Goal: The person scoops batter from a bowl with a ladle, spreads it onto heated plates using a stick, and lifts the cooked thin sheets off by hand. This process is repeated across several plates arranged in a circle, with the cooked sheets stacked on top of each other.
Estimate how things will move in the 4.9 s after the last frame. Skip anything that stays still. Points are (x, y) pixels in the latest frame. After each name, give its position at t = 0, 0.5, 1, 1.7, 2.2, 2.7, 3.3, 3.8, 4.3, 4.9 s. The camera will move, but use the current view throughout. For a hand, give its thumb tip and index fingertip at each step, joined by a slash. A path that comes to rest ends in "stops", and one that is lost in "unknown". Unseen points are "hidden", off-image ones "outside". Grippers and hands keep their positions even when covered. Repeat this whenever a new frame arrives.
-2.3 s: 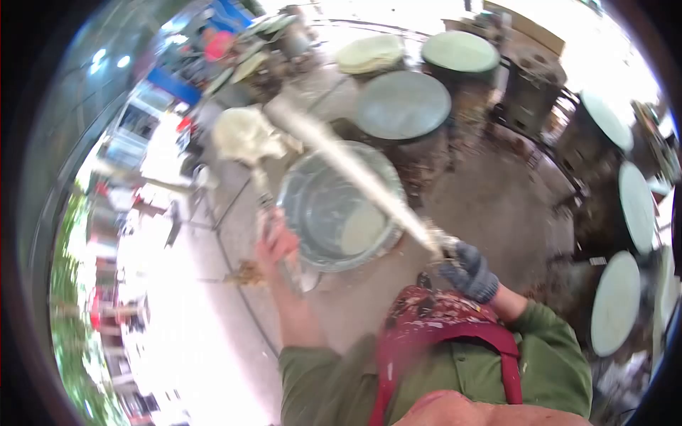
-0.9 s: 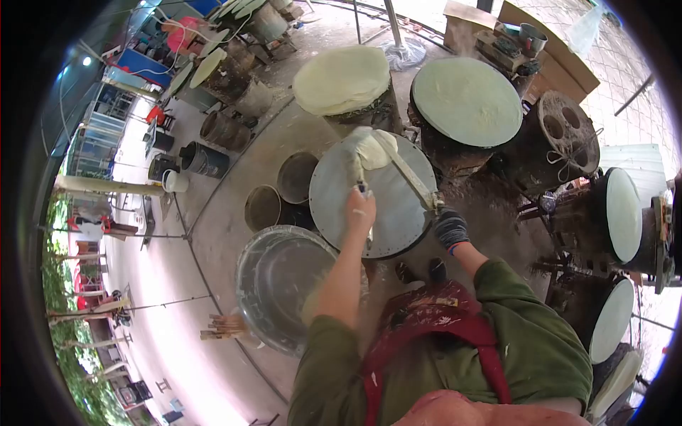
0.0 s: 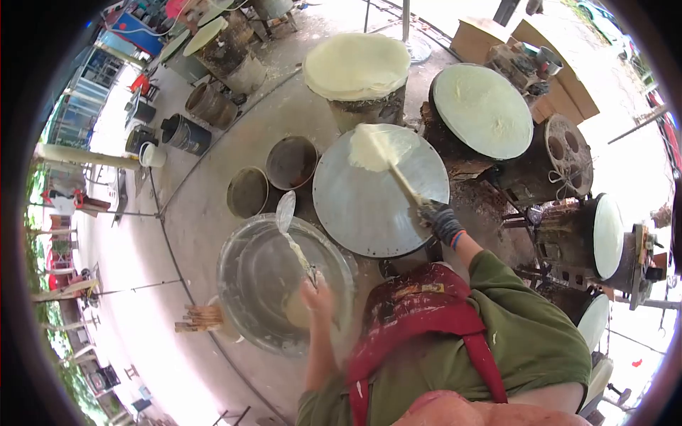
metal ladle: (300, 256) (321, 272) (334, 277) (343, 284) (341, 247) (393, 280) (303, 350) (343, 338) (374, 320) (371, 311)
long flat spreading stick: (401, 180) (390, 179) (390, 146) (392, 182) (381, 164) (428, 204) (397, 222) (416, 204) (425, 208) (401, 175)
left hand: (316, 275)/(318, 275) (342, 285)/(342, 286) (353, 288)/(354, 290) (363, 290)/(364, 293) (354, 259)/(348, 264) (396, 305)/(391, 308) (326, 362)/(329, 361) (365, 346)/(368, 347) (399, 329)/(394, 327) (406, 326)/(389, 320)
right hand: (421, 208)/(421, 208) (429, 192)/(429, 192) (428, 172)/(425, 169) (423, 174)/(413, 171) (418, 165)/(411, 163) (468, 225)/(459, 225) (407, 256)/(409, 257) (438, 240)/(438, 236) (455, 228)/(455, 222) (448, 201)/(445, 192)

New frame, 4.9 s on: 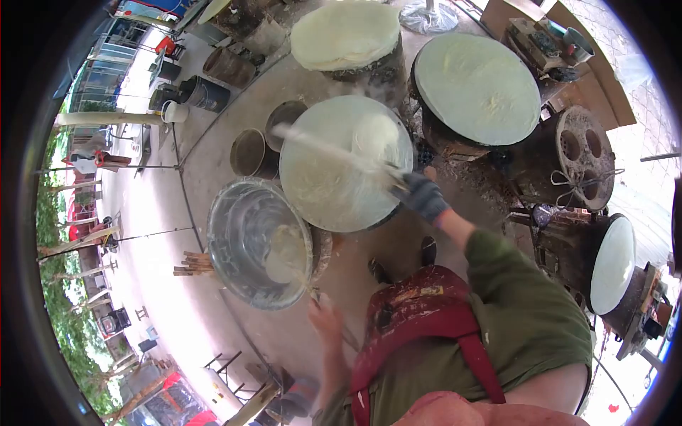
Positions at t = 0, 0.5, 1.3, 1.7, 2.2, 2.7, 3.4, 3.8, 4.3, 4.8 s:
metal ladle: (304, 281) (314, 187) (290, 216) (289, 210) (514, 300) (586, 381) (623, 356) (623, 357) (629, 344) (637, 334)
long flat spreading stick: (339, 153) (404, 180) (356, 214) (381, 204) (529, 354) (506, 405) (526, 380) (534, 380) (603, 340) (601, 336)
left hand: (334, 305)/(322, 294) (324, 196)/(328, 202) (276, 220)/(273, 222) (262, 219)/(264, 223) (494, 301)/(503, 307) (583, 378)/(576, 391) (625, 351)/(617, 360) (625, 351)/(618, 362) (630, 341)/(623, 349) (637, 330)/(632, 339)
right hand: (390, 185)/(392, 174) (424, 198)/(425, 201) (375, 240)/(372, 244) (396, 254)/(401, 242) (497, 381)/(503, 379) (476, 419)/(478, 420) (501, 398)/(501, 401) (509, 399)/(510, 400) (573, 362)/(580, 367) (574, 366)/(581, 363)

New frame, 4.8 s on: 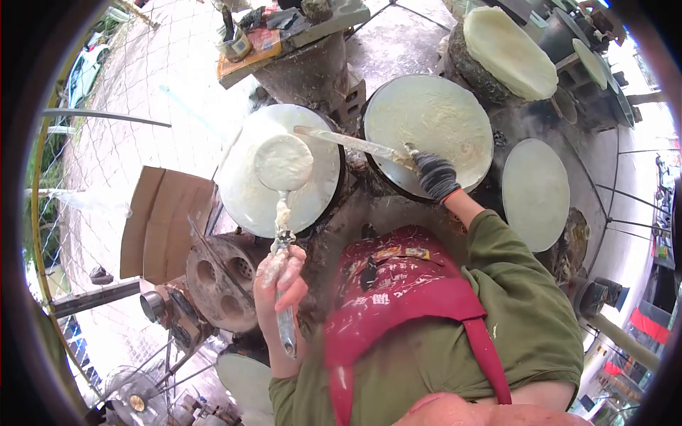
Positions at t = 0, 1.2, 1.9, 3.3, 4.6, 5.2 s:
metal ladle: (282, 225) (470, 107) (474, 121) (348, 143) (360, 162) (400, 208)
long flat spreading stick: (356, 144) (572, 67) (526, 107) (477, 134) (434, 133) (449, 170)
thin round cooked sheet: (428, 132) (505, 54) stops
left hand: (278, 257)/(298, 254) (474, 138)/(484, 142) (477, 147)/(468, 142) (358, 169)/(353, 170) (374, 185)/(367, 186) (401, 239)/(395, 241)
right hand: (421, 165)/(412, 147) (551, 81)/(557, 80) (532, 143)/(534, 136) (477, 155)/(477, 148) (479, 147)/(473, 146) (498, 183)/(489, 178)

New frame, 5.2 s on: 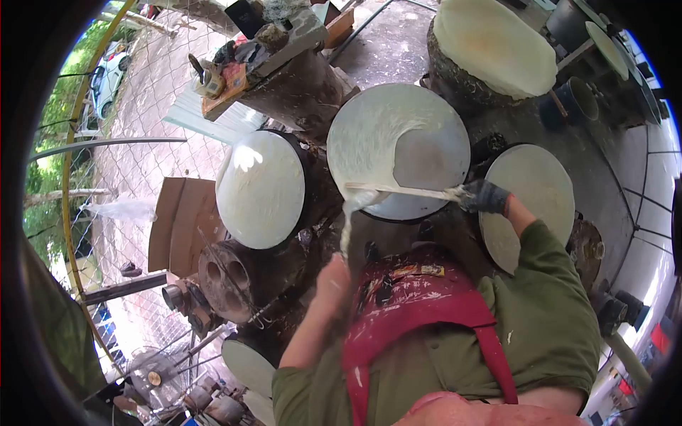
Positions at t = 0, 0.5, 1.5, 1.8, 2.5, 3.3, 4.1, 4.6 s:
metal ladle: (346, 232) (274, 246) (322, 271) (337, 261) (339, 266) (388, 155) (332, 252) (262, 346)
long flat spreading stick: (405, 191) (334, 170) (444, 166) (438, 171) (457, 188) (458, 203) (450, 190) (358, 223)
left hand: (345, 263)/(340, 263) (284, 271)/(286, 266) (340, 294)/(341, 291) (352, 284)/(353, 282) (356, 287)/(358, 287) (392, 160)/(391, 167) (330, 270)/(348, 274) (267, 358)/(276, 356)
right hand: (461, 204)/(455, 198) (345, 216)/(347, 217) (460, 208)/(466, 206) (456, 216)/(462, 212) (456, 222)/(455, 222) (465, 236)/(464, 230) (454, 219)/(453, 215) (400, 266)/(398, 258)

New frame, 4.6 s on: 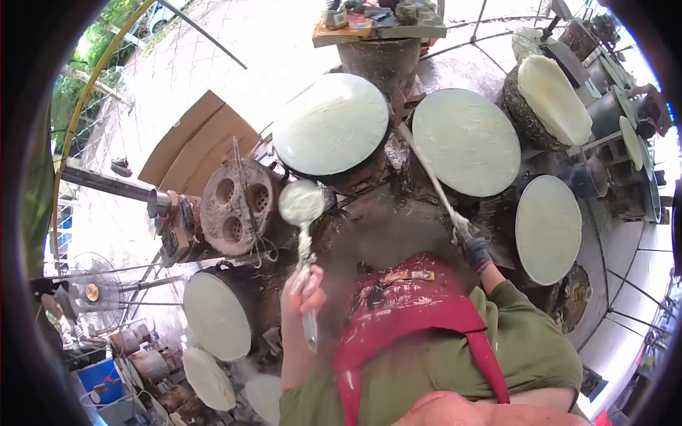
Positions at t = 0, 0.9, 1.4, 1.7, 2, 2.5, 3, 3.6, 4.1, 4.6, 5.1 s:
metal ladle: (305, 250) (222, 284) (219, 263) (206, 286) (201, 327) (246, 387) outside outside outside outside outside
long flat spreading stick: (432, 177) (351, 70) (349, 71) (378, 88) (315, 191) (244, 250) (264, 318) (264, 362) (230, 365) (202, 271) (190, 275)
left hand: (302, 270)/(318, 270) (224, 296)/(232, 288) (218, 292)/(225, 280) (208, 314)/(213, 304) (207, 349)/(210, 342) (260, 398)/(256, 388) outside outside outside outside outside
right hand: (456, 227)/(454, 221) (382, 90)/(378, 81) (368, 90)/(374, 84) (383, 132)/(388, 123) (317, 206)/(322, 202) (292, 261)/(293, 246) (295, 300)/(279, 290) (290, 352)/(290, 347) (254, 364)/(255, 358) (225, 284)/(224, 288) (215, 274)/(216, 266)

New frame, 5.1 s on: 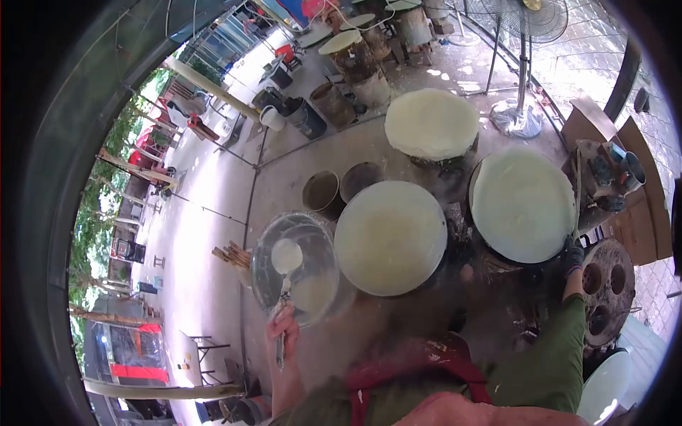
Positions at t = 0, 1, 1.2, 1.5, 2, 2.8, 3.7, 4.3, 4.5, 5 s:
metal ladle: (286, 291) (297, 300) (302, 291) (298, 309) (257, 331) (229, 298) (249, 311) (265, 302) (254, 300) (317, 332)
long flat spreading stick: (578, 197) (307, 294) (306, 296) (292, 315) (281, 348) (317, 341) (299, 323) (308, 333) (329, 345) (365, 396)
left hand: (277, 312)/(285, 304) (291, 308)/(292, 308) (299, 298)/(300, 298) (299, 311)/(298, 316) (254, 336)/(255, 339) (229, 304)/(236, 309) (256, 326)/(252, 318) (265, 313)/(268, 314) (254, 309)/(260, 312) (302, 339)/(306, 341)
right hand: (569, 237)/(572, 236) (307, 319)/(313, 321) (304, 309)/(303, 315) (295, 326)/(292, 333) (298, 382)/(302, 382) (313, 388)/(322, 380) (299, 373)/(307, 365) (307, 376)/(321, 370) (320, 383)/(334, 377) (332, 417)/(352, 420)

